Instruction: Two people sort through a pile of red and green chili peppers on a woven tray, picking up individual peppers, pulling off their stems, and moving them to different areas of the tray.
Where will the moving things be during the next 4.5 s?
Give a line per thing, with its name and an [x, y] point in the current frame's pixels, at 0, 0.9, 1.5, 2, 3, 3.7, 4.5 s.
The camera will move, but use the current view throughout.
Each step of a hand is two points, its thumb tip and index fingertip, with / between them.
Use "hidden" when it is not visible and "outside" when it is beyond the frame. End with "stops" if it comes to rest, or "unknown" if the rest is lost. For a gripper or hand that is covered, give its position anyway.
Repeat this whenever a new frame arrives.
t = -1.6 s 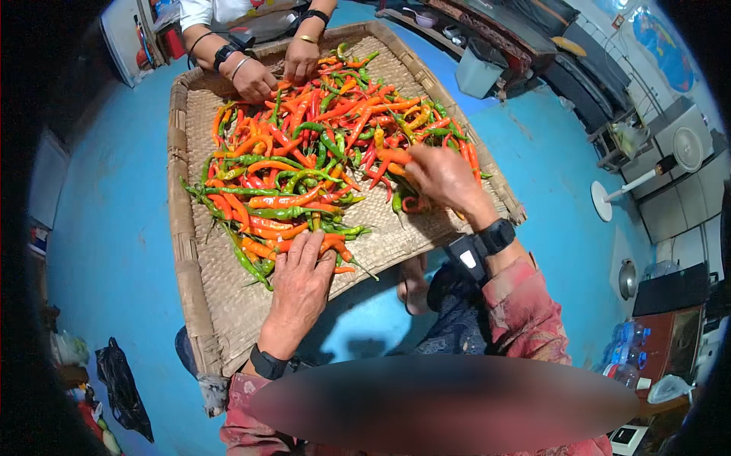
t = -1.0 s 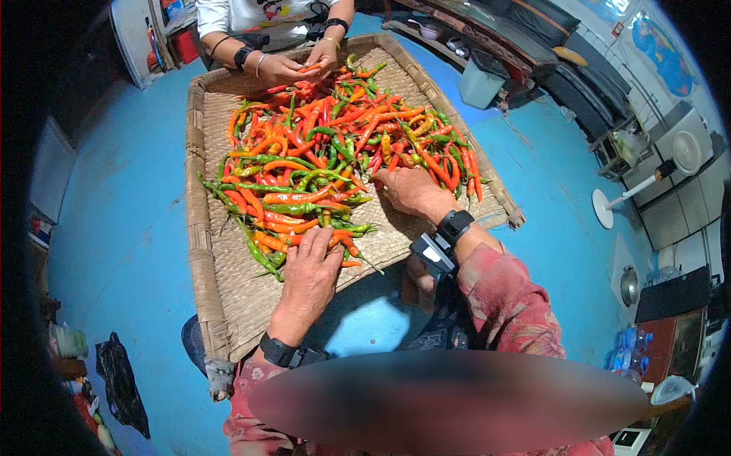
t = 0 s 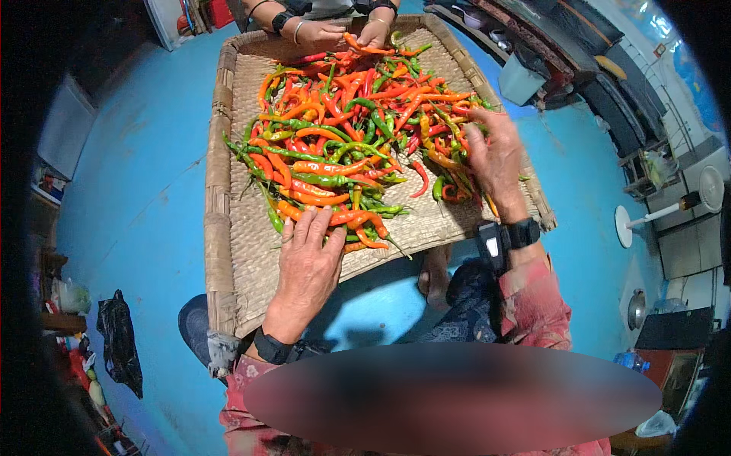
small green chili pepper: [386, 210] [386, 210] [420, 177] [453, 125] hidden hidden hidden
red chili pepper: hidden [365, 181] [365, 181] [365, 181] [401, 186] [445, 95] [445, 95]
bunch of green and orange chilies: hidden hidden hidden hidden [368, 230] [361, 234] [392, 196]
left hand: [338, 250]/[338, 232] [343, 242]/[345, 222] stops
right hand: [464, 131]/[467, 119] [439, 156]/[440, 136] [433, 190]/[430, 176] [455, 143]/[462, 134] [423, 183]/[424, 186] [363, 253]/[361, 223] [414, 192]/[409, 186]

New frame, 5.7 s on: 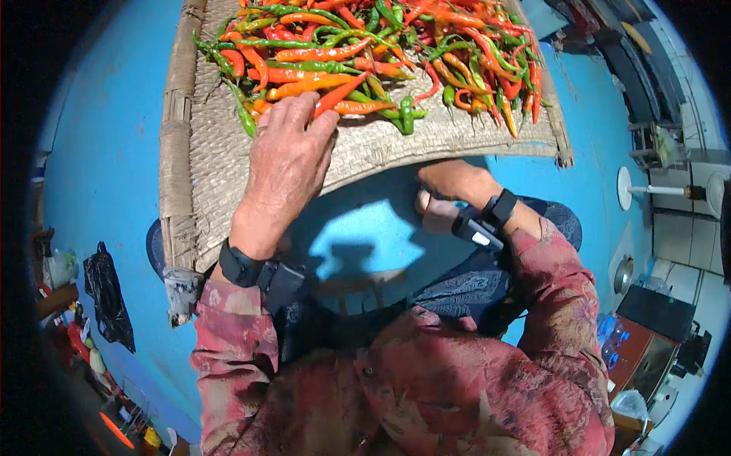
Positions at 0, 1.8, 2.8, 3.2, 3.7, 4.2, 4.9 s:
slender green chili peppers: hidden hidden hidden [344, 241] [355, 244] [482, 98] [506, 139]
left hand: [329, 137]/[330, 115] [310, 185]/[320, 165] [321, 154]/[327, 127] [324, 141]/[323, 124] [325, 127]/[322, 114] [324, 134]/[321, 126] [320, 126]/[318, 119]

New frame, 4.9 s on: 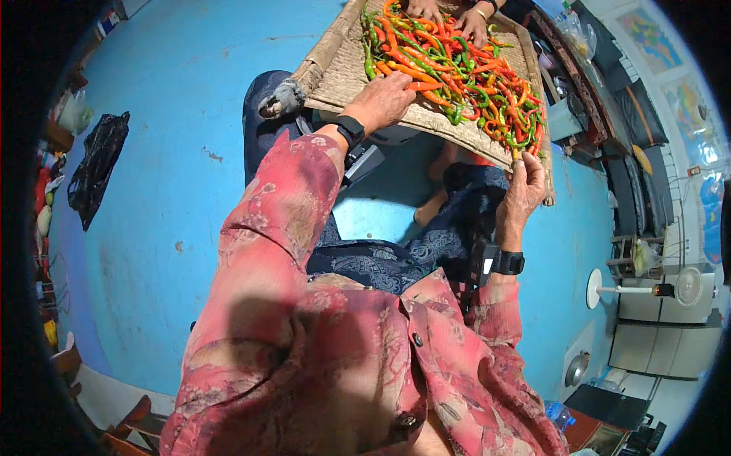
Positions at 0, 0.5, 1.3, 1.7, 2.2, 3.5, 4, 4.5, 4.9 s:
slender green chili peppers: [517, 150] [487, 119] hidden hidden hidden hidden hidden hidden hidden
long red chili pepper: [423, 85] [423, 85] [423, 85] [423, 85] [423, 85] [426, 86] [503, 64] [506, 56] [506, 56]
left hand: [406, 102]/[405, 99] [402, 107]/[400, 105] [394, 106]/[401, 96] [393, 103]/[397, 95] [390, 106]/[396, 100] [394, 107]/[401, 100] [397, 115]/[405, 104] stops
right hand: [518, 159]/[520, 152] [487, 127]/[485, 120] [426, 101]/[432, 90] [428, 105]/[434, 99] [430, 107]/[431, 102] [442, 104]/[446, 98] [509, 78]/[516, 72] [494, 83]/[506, 77] [434, 116]/[439, 112]

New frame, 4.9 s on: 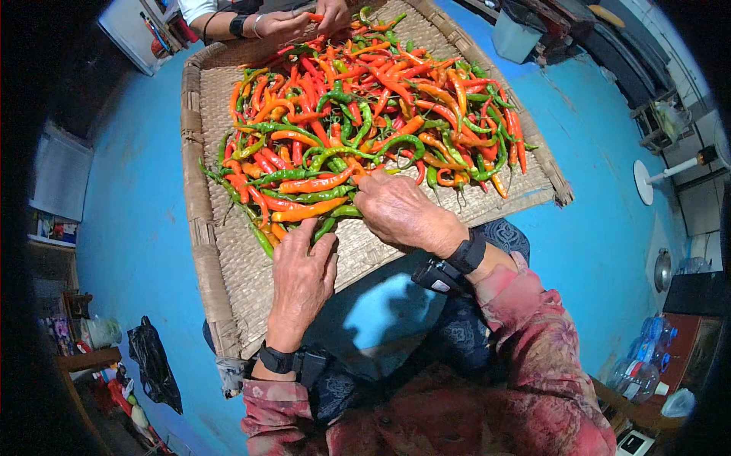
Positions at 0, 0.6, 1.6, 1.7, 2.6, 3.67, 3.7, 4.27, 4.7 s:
large orange chili pepper: hidden hidden hidden hidden hidden [381, 157] [383, 156] [393, 170] [393, 170]
curved orange and green chilies: hidden hidden hidden hidden hidden hidden hidden [480, 93] [477, 74]
right hand: [371, 215]/[374, 205] [452, 97]/[452, 87] [419, 107]/[429, 86] [426, 105]/[443, 83] [395, 128]/[392, 113] [390, 153]/[391, 138] [393, 147]/[396, 133] [456, 88]/[465, 86] [459, 92]/[471, 81]

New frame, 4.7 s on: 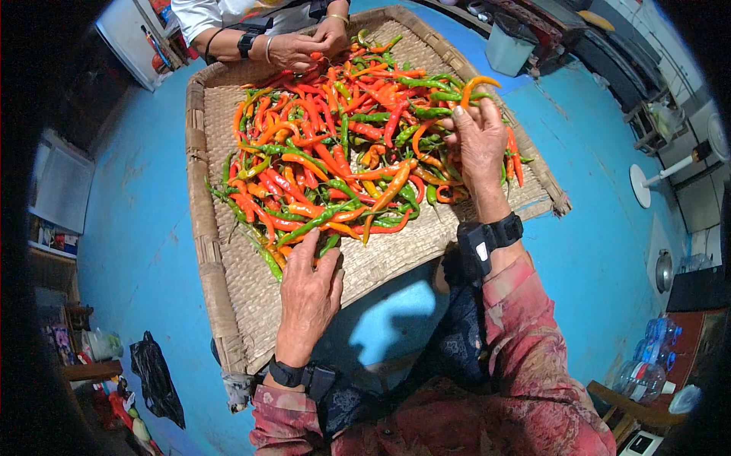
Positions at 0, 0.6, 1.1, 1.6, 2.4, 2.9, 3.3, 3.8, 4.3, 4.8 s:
large orange chili pepper: [392, 189] [392, 189] [392, 189] [392, 189] [390, 163] [461, 102] [449, 100] stops
yellow-green chili pepper: hidden hidden hidden [370, 183] [370, 183] [370, 183] [369, 175] [435, 150] [442, 134] [442, 134]
dark green chili pepper: hidden hidden hidden hidden hidden hidden hidden [360, 191] [360, 191] [368, 172]
right hand: [454, 110]/[465, 98] [425, 137]/[423, 125] [376, 191]/[382, 177] [481, 102]/[464, 98] [413, 166]/[414, 153] [382, 172]/[384, 159] [371, 185]/[381, 171] [439, 121]/[458, 96] [391, 175]/[388, 161] [396, 180]/[397, 171]

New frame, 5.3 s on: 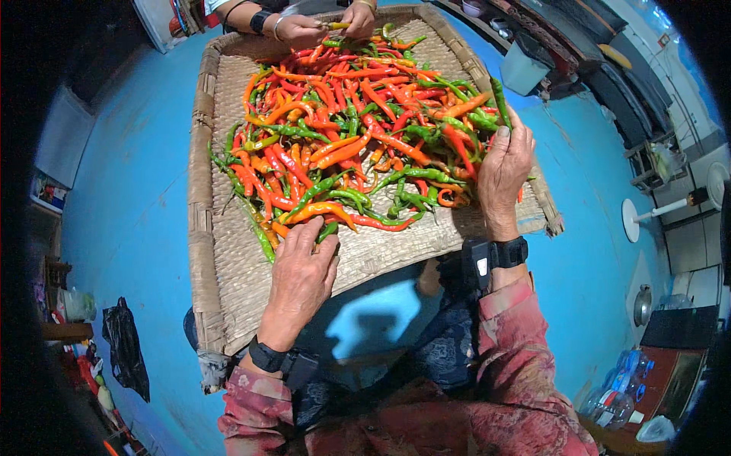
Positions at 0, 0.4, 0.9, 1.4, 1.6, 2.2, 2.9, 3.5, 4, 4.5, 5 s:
wrinkled green chili pepper: [420, 174] [420, 174] [408, 173] [449, 178] [464, 181] [464, 181] [464, 181] [464, 181] [464, 181] hidden hidden
bunch of green and red chilies: hidden hidden hidden hidden hidden hidden hidden hidden [358, 129] [501, 109] [506, 112]
right hand: [500, 129]/[508, 107] [436, 168]/[434, 145] [426, 173]/[419, 162] [449, 135]/[456, 109] [384, 156]/[373, 132] [381, 145]/[381, 136] [440, 124]/[453, 97] [358, 149]/[371, 108] [341, 152]/[348, 131] [478, 108]/[478, 105] [493, 115]/[497, 101]

